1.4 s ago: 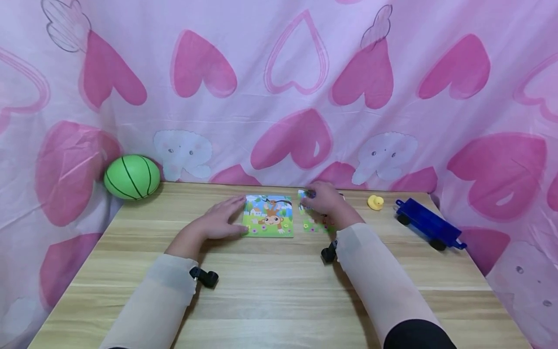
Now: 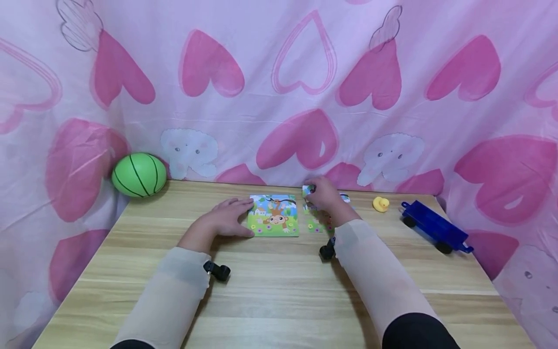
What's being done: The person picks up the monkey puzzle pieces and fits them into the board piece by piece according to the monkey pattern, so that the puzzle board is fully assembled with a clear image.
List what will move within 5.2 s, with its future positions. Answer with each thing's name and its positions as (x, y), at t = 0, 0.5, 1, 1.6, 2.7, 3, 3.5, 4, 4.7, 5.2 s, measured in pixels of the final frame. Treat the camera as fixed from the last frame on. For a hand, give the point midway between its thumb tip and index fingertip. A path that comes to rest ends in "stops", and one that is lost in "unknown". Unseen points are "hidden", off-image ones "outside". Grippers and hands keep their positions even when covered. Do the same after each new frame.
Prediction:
sky and leaves corner puzzle piece: (309, 190) (299, 191) (273, 196) (259, 200) stops
right hand: (306, 191) (297, 189) (273, 195) (260, 200) (259, 203) (259, 203) (258, 203) (266, 198) (319, 188) (329, 193)

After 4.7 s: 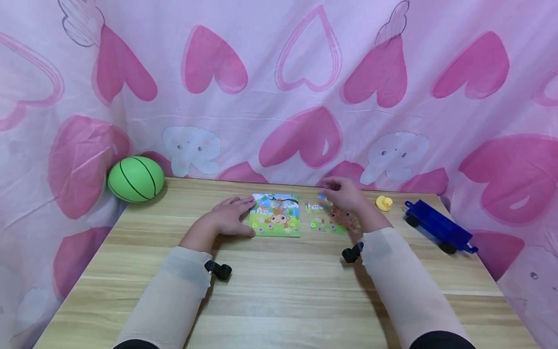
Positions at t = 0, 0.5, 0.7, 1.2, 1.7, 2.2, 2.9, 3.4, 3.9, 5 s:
blue branch edge puzzle piece: (323, 197) (326, 195) (326, 195) (326, 193) (323, 191) (305, 190) (279, 196) (276, 197) stops
right hand: (322, 187) (331, 191) (331, 192) (329, 193) (327, 188) (308, 187) (281, 194) (274, 197) (271, 200) (269, 202)

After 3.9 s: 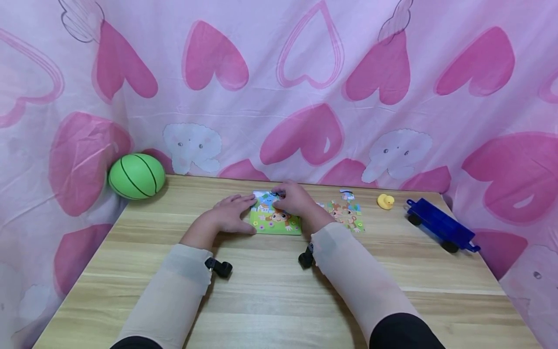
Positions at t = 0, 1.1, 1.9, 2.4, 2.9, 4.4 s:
right hand: (272, 198) (270, 199) (269, 199) (284, 190) (324, 190) (348, 193)

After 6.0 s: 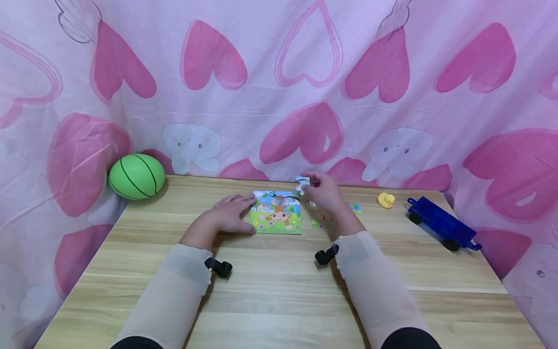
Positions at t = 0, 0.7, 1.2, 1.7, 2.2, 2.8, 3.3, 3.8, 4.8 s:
branch and cloud corner puzzle piece: (303, 184) (292, 192) stops
right hand: (302, 180) (290, 190) (288, 196) (286, 199) (286, 201) (287, 201) (296, 189) (321, 192) (317, 204)

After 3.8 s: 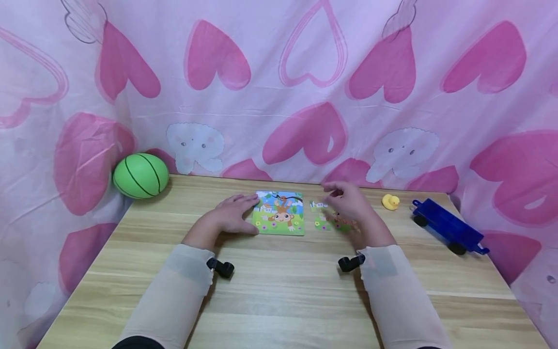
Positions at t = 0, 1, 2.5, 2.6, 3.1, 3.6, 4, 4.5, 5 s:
little house puzzle piece: (318, 206) (318, 205) (288, 201) (281, 202) (265, 200) (264, 206) stops
right hand: (324, 193) (320, 205) (287, 199) (281, 200) (265, 198) (263, 209) stops

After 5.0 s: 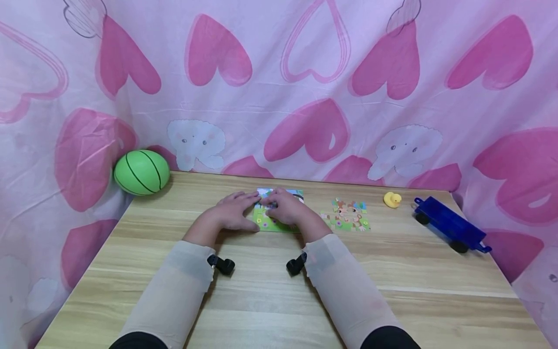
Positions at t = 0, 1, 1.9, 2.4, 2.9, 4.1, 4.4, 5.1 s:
monkey head puzzle piece: (344, 206) hidden (343, 205) (342, 204) (342, 202) (300, 193) (290, 189) (281, 202)
right hand: (262, 208) (302, 187) (342, 202) (340, 205) (342, 202) (296, 194) (285, 188) (278, 201)

